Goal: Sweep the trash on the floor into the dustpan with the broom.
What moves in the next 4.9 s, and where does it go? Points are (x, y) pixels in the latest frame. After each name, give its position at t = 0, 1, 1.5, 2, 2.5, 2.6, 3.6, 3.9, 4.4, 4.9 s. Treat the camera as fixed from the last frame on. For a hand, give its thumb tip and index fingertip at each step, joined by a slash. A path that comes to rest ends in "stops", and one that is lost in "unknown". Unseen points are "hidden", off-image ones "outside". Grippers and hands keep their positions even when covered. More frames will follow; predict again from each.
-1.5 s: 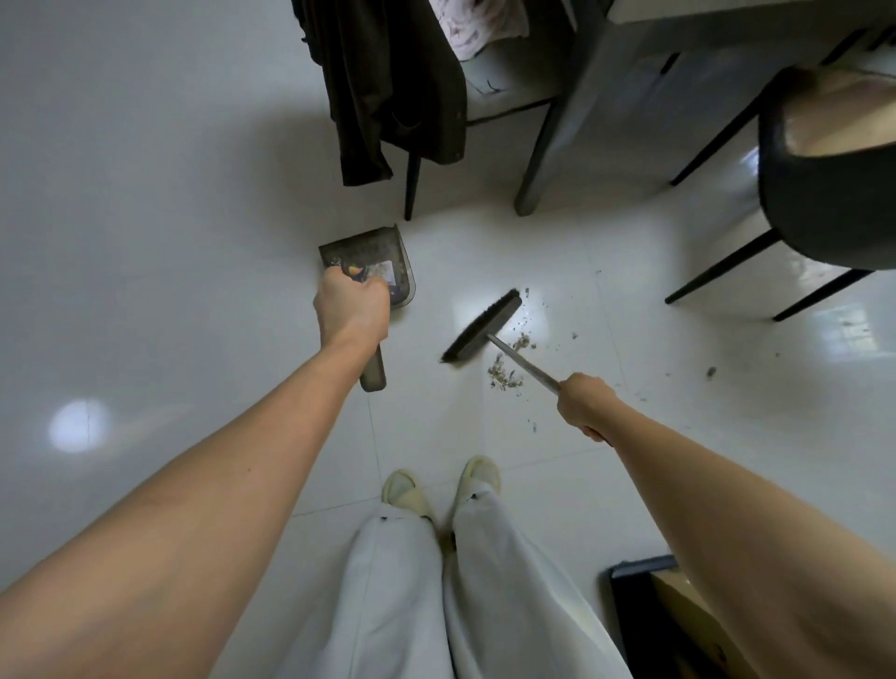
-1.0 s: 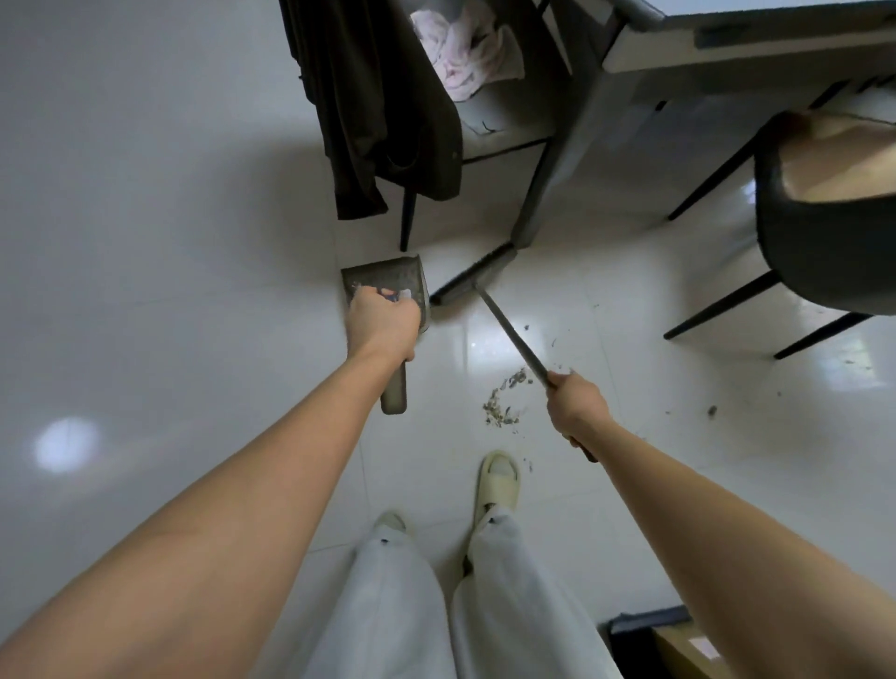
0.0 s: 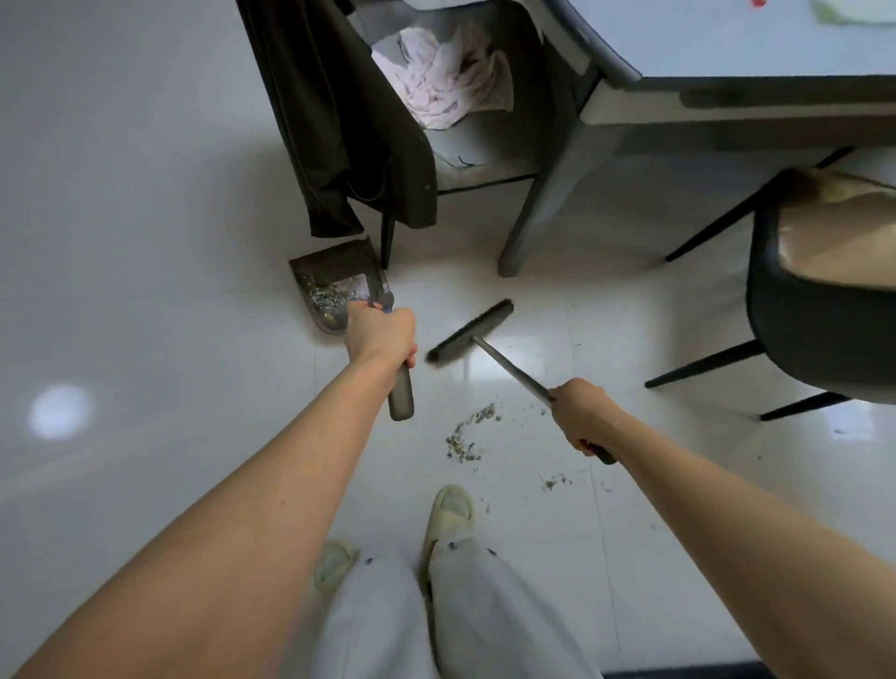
broom with dark bristles: (475, 336) (507, 455) (383, 527) (557, 586) (548, 645) (580, 637) (656, 319) (619, 305) (673, 341) (670, 383)
long-handled gray dustpan: (340, 284) (334, 388) (327, 460) (348, 532) (491, 573) (511, 566) (538, 367) (552, 333) (607, 334) (619, 356)
pile of small trash scraps: (468, 435) (460, 472) (451, 532) (582, 581) (583, 464) stops
left hand: (395, 320)/(385, 308) (383, 409)/(382, 398) (320, 490)/(318, 472) (422, 558)/(418, 531) (544, 591)/(547, 574) (572, 585)/(564, 559) (621, 442)/(610, 424) (657, 404)/(642, 385) (651, 413)/(648, 395) (641, 407)/(642, 398)
right hand: (575, 413)/(562, 414) (605, 566)/(595, 562) (506, 644)/(489, 609) outside outside outside (686, 466)/(675, 441) (634, 399)/(620, 394) (749, 462)/(728, 438) (745, 492)/(724, 481)

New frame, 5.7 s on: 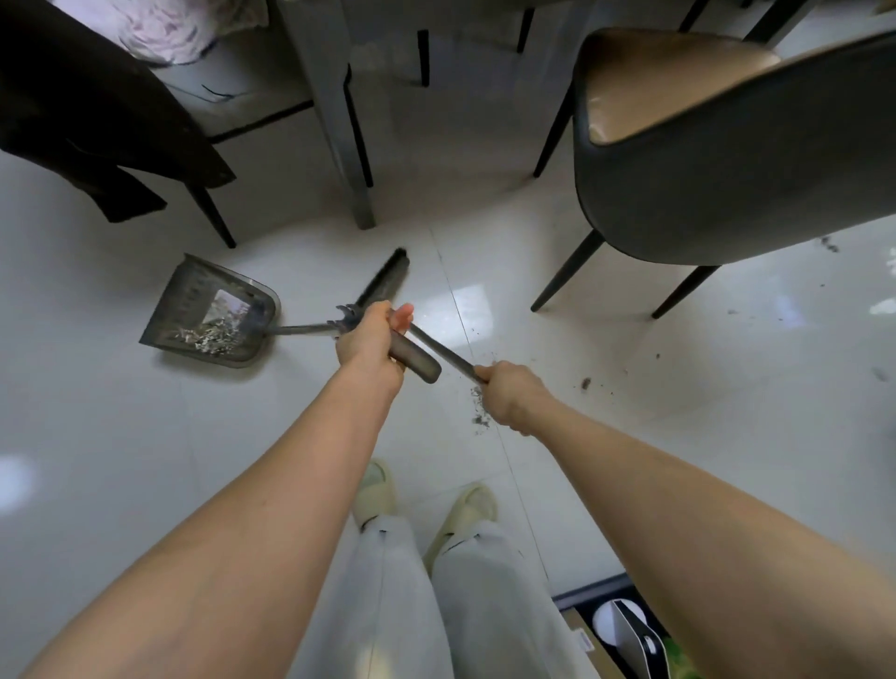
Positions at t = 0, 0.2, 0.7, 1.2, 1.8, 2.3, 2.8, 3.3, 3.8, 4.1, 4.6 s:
broom with dark bristles: (382, 287) (432, 299) (442, 225) (409, 118) (390, 109) (362, 76) (397, 150) (442, 180) (451, 100) (444, 107) (449, 185)
long-handled gray dustpan: (214, 316) (225, 318) (232, 308) (231, 255) (210, 231) (190, 229) (213, 252) (221, 279) (234, 255) (241, 236) (239, 248)
left hand: (391, 311)/(390, 312) (414, 282)/(411, 288) (411, 253)/(408, 262) (421, 188)/(419, 198) (386, 172)/(386, 177) (370, 146)/(371, 148) (381, 196)/(386, 197) (406, 224)/(411, 229) (431, 176)/(431, 177) (429, 167)/(428, 167) (417, 201)/(419, 198)
right hand: (500, 386)/(480, 368) (545, 435)/(522, 411) (527, 371)/(518, 347) (454, 218)/(442, 219) (429, 192)/(424, 184) (423, 158)/(416, 152) (462, 237)/(453, 224) (520, 321)/(519, 325) (481, 210)/(482, 211) (477, 174)/(473, 166) (521, 260)/(508, 243)

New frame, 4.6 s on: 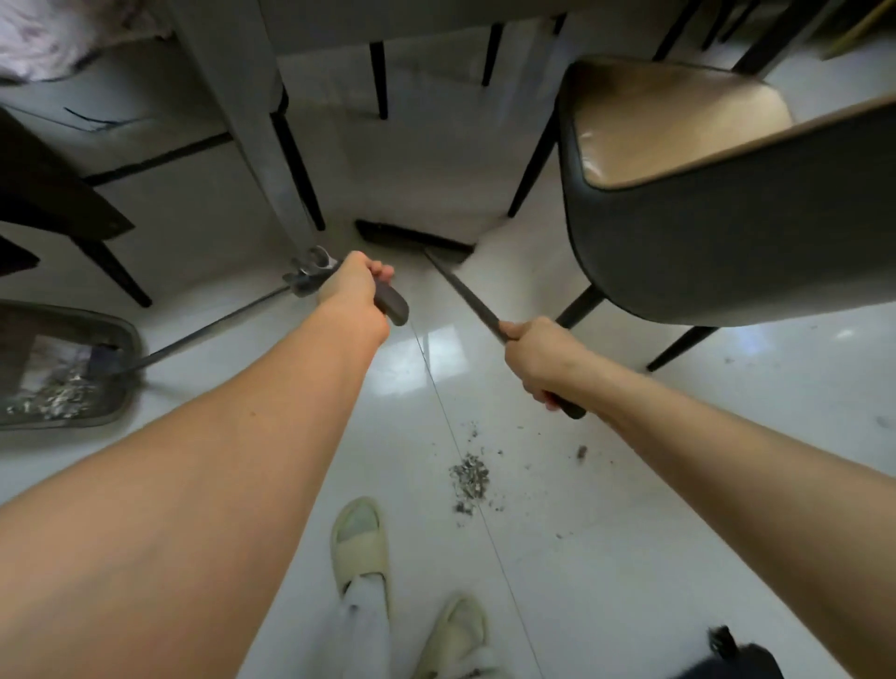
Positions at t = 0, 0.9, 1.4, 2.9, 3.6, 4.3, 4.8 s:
broom with dark bristles: (419, 244) (454, 249) (453, 124) (462, 307) (441, 373) (551, 251) (507, 282)
long-handled gray dustpan: (66, 368) (103, 394) (129, 301) outside outside (141, 372) (36, 367)
left hand: (373, 267)/(376, 265) (414, 263)/(422, 266) (399, 163)/(401, 168) (332, 377)/(335, 399) (409, 354)/(404, 369) (469, 297)/(466, 294) (394, 299)/(392, 308)
right hand: (526, 347)/(504, 318) (531, 336)/(517, 331) (468, 223)/(468, 211) (572, 445)/(552, 407) (526, 565)/(512, 509) (529, 343)/(541, 333) (506, 404)/(510, 383)

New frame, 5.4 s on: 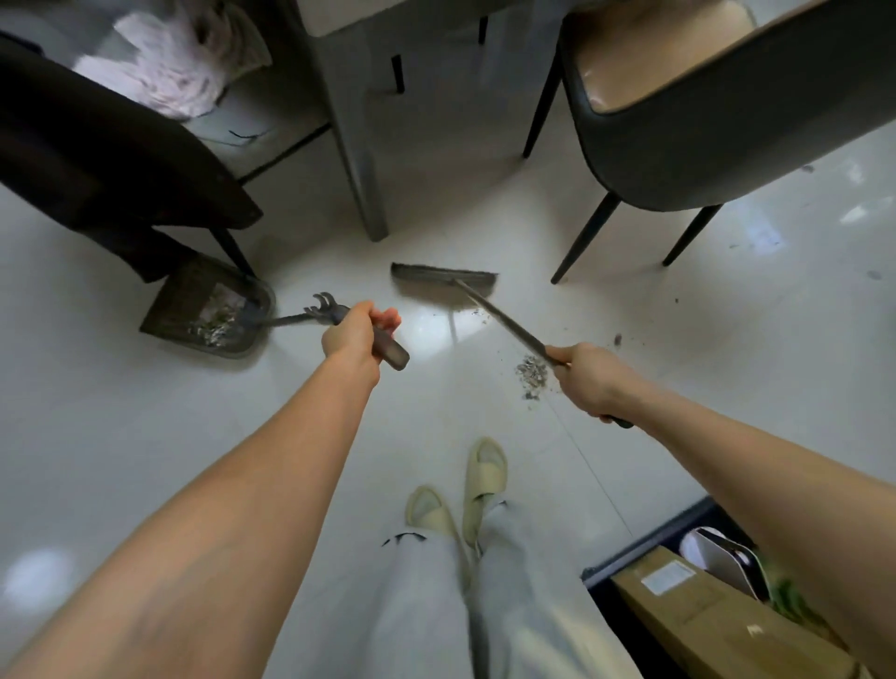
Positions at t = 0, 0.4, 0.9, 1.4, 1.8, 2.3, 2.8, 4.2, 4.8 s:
broom with dark bristles: (449, 279) (401, 287) (561, 355) (532, 334) (599, 374) (696, 313) (685, 340) (657, 236) (672, 321)
long-handled gray dustpan: (210, 309) (232, 320) (350, 352) (430, 361) (428, 366) (432, 365) (452, 368) (477, 330) (435, 369)
left hand: (370, 310)/(371, 316) (356, 342)/(352, 349) (481, 326)/(485, 335) (516, 338)/(525, 349) (550, 332)/(561, 341) (606, 316)/(605, 330) (636, 327)/(639, 342) (631, 288)/(636, 297) (591, 351)/(599, 356)
right hand: (571, 363)/(543, 349) (517, 328)/(498, 317) (735, 367)/(697, 363) (668, 366)/(632, 362) (792, 390)/(750, 380) (757, 474)/(742, 444) (726, 501)/(719, 471) (653, 310)/(656, 300) (703, 436)/(685, 412)

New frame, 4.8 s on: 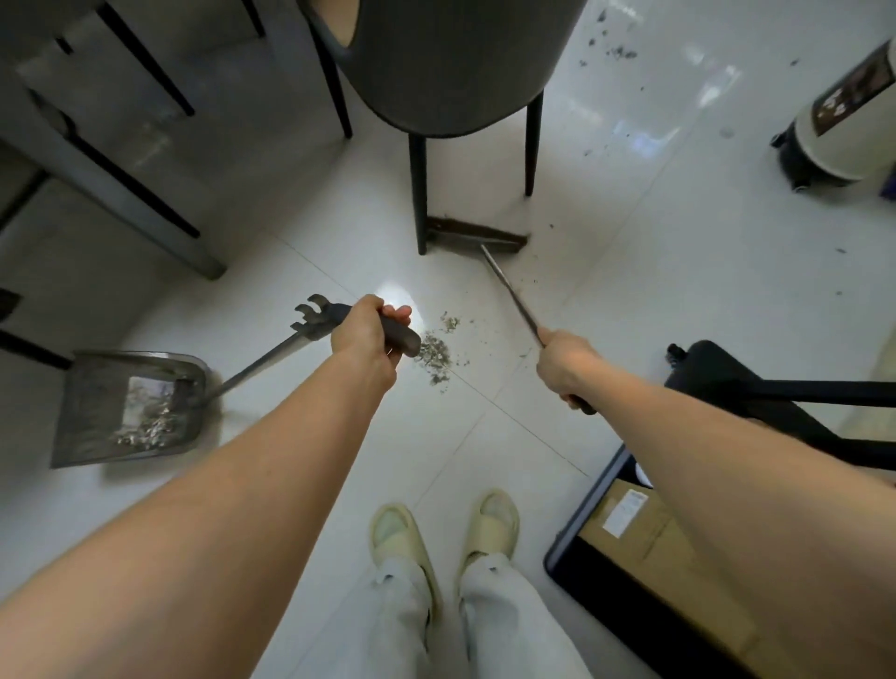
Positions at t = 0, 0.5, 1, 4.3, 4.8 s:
broom with dark bristles: (480, 239) (460, 305) (418, 326) hidden (508, 311)
long-handled gray dustpan: (136, 407) (22, 471) (42, 439) (430, 137) (247, 188)
left hand: (384, 307)/(386, 310) (295, 330)/(293, 342) (304, 361)/(298, 358) (621, 134)/(634, 121) (429, 196)/(436, 190)
right hand: (558, 356)/(540, 335) (621, 415)/(592, 409) (548, 406)/(540, 400) unknown

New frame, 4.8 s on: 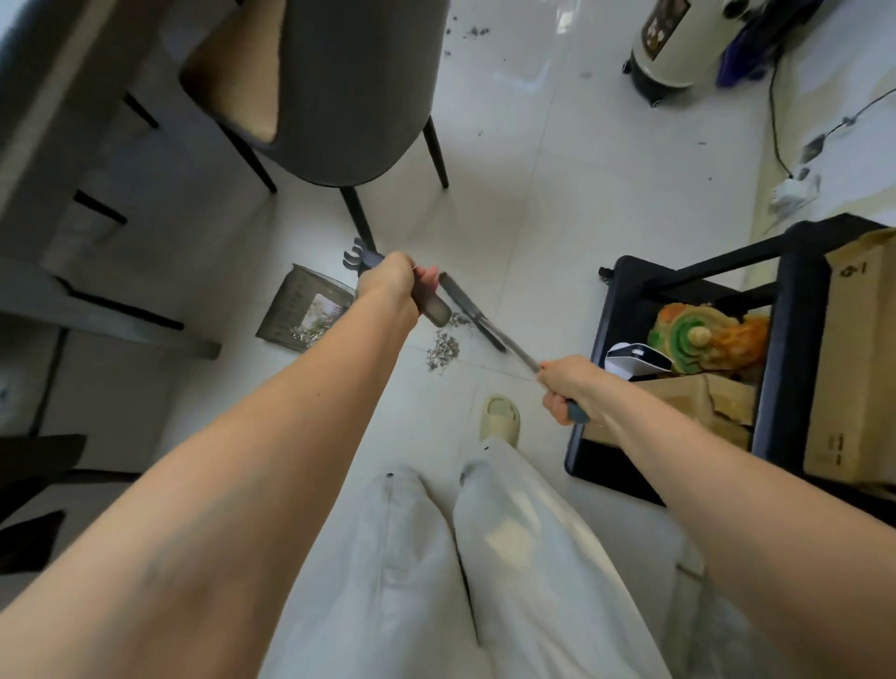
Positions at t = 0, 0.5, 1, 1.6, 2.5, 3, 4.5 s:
broom with dark bristles: (475, 315) (447, 286) (439, 354) (428, 347) (416, 405) (416, 361) (297, 402)
long-handled gray dustpan: (307, 311) (293, 307) (313, 380) (311, 476) (364, 452) (344, 461) (265, 503)
pile of small trash scraps: (442, 349) (442, 349) (439, 366) (392, 419) (379, 425) (323, 461) (233, 509)
left hand: (407, 273)/(412, 270) (364, 293)/(342, 274) (278, 337)/(285, 336) (264, 425)/(271, 426) (335, 363)/(330, 357) (296, 387)/(297, 383) (207, 433)/(209, 425)
right hand: (550, 385)/(530, 380) (498, 352)/(495, 346) (565, 393)/(550, 388) (512, 412)/(500, 418) (494, 439)/(488, 445) (506, 409)/(484, 407) (430, 443)/(417, 439)

